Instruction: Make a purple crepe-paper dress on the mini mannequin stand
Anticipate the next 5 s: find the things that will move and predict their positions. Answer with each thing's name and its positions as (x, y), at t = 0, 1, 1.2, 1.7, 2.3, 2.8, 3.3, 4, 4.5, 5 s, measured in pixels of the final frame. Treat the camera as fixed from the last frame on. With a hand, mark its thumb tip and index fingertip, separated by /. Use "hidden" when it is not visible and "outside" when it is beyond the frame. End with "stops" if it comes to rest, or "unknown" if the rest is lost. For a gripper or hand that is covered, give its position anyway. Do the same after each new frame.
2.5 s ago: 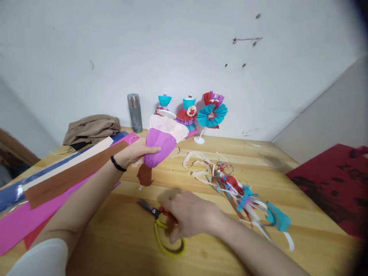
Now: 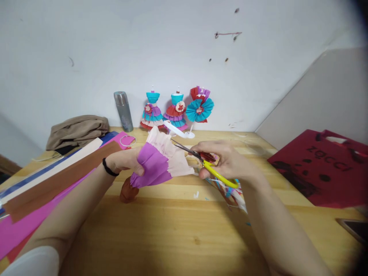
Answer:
left hand: (146, 178)/(150, 170) (142, 177)/(149, 168) (145, 173)/(154, 161) (152, 174)/(154, 165) (152, 181)/(155, 170) (152, 182)/(161, 167) (152, 182)/(159, 168) (152, 181)/(161, 167) (151, 181)/(157, 169) (151, 179)/(155, 168)
right hand: (193, 175)/(190, 159) (194, 173)/(190, 159) (195, 167)/(195, 157) (194, 165)/(197, 158) (191, 166)/(193, 158) (188, 169)/(194, 161) (189, 169)/(195, 161) (188, 167)/(195, 160) (190, 165)/(194, 161) (191, 161)/(196, 157)

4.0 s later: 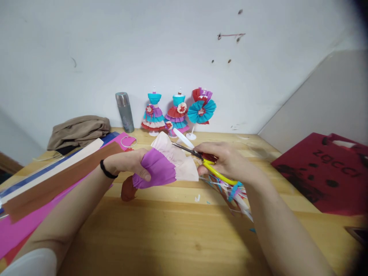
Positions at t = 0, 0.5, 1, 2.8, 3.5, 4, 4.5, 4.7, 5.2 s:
mini mannequin in purple and pale pink paper dress: (161, 165) (160, 164) (160, 163) (157, 163) (155, 166) stops
left hand: (152, 184)/(161, 169) (151, 183)/(157, 172) (152, 181)/(156, 170) (147, 179)/(155, 169) (141, 182)/(149, 175) (139, 185)/(146, 174) unknown
right hand: (190, 170)/(197, 163) (191, 168)/(196, 163) (192, 163)/(197, 159) (195, 172)/(194, 159) (199, 181)/(189, 161) stops

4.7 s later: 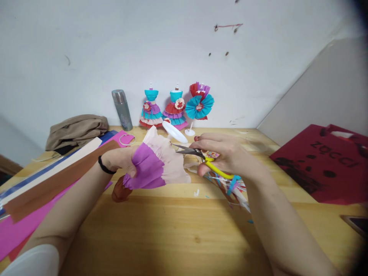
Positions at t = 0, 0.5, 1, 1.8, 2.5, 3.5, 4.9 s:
mini mannequin in purple and pale pink paper dress: (151, 163) (151, 163) (150, 162) (151, 161) (152, 157) (155, 154) (155, 153)
scissors with red and yellow handles: (206, 159) (205, 159) (204, 158) (205, 156) (204, 154) (203, 150) (207, 148)
left hand: (136, 181)/(145, 173) (136, 179)/(147, 169) (137, 177)/(150, 166) (137, 177)/(150, 167) (142, 172)/(149, 164) (149, 169)/(155, 161) (152, 166)/(155, 158)
right hand: (194, 174)/(188, 156) (194, 175)/(188, 156) (193, 173)/(189, 155) (189, 166)/(191, 156) (190, 163)/(194, 153) (188, 156)/(195, 149) (191, 153)/(197, 145)

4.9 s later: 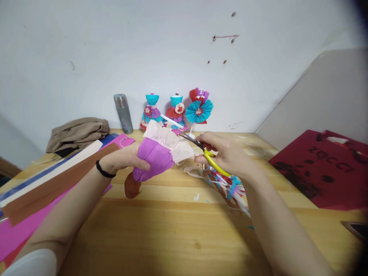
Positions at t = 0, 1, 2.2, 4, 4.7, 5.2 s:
mini mannequin in purple and pale pink paper dress: (156, 156) (159, 155) (158, 154) hidden (154, 144) (155, 155)
scissors with red and yellow handles: (206, 152) (204, 152) (205, 150) (216, 145) (216, 146) (213, 152)
left hand: (153, 169)/(155, 162) (160, 168)/(163, 157) (159, 168)/(163, 155) unknown
right hand: (191, 157)/(197, 149) (189, 155)/(191, 146) (191, 150)/(201, 152) (199, 146)/(196, 137) (195, 151)/(195, 135) (193, 158)/(190, 139)

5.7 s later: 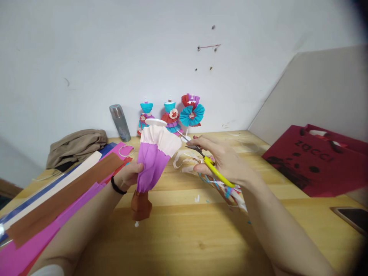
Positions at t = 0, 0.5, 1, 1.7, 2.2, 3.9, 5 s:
mini mannequin in purple and pale pink paper dress: (152, 161) (147, 163) (150, 166) (153, 169) (153, 169) hidden (153, 161)
scissors with red and yellow handles: (206, 158) (204, 160) (200, 163) (200, 163) (198, 164) (207, 153) (203, 162)
left hand: (142, 165)/(154, 164) (135, 164)/(144, 175) (138, 167)/(148, 178) (141, 169)/(148, 183) (142, 170)/(149, 185) unknown
right hand: (188, 168)/(185, 147) (186, 170)/(183, 147) (183, 174)/(176, 154) (187, 177)/(179, 152) (187, 183)/(178, 158) (192, 163)/(194, 155) (186, 172)/(191, 159)

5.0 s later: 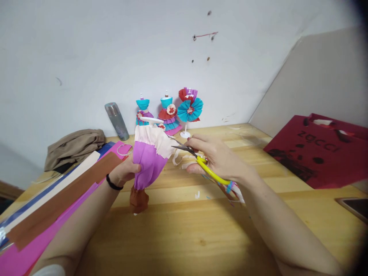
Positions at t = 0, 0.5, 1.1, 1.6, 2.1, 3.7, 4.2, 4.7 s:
mini mannequin in purple and pale pink paper dress: (149, 159) (149, 155) (151, 154) (150, 154) (149, 151) (140, 142) (146, 152) (168, 185)
scissors with red and yellow handles: (200, 159) (202, 153) (200, 153) (200, 153) (200, 152) (201, 179) (176, 196) hidden
left hand: (141, 168)/(144, 170) (147, 166)/(154, 148) (154, 167)/(156, 154) (155, 166)/(157, 147) (153, 163)/(152, 150) (145, 152)/(140, 150) (137, 152)/(142, 148) (161, 183)/(168, 182)
right hand: (182, 169)/(188, 156) (184, 165)/(185, 147) (182, 164)/(186, 146) (182, 158)/(188, 149) (182, 156)/(197, 153) (192, 189)/(200, 182) (183, 202)/(178, 195) (180, 167)/(180, 169)

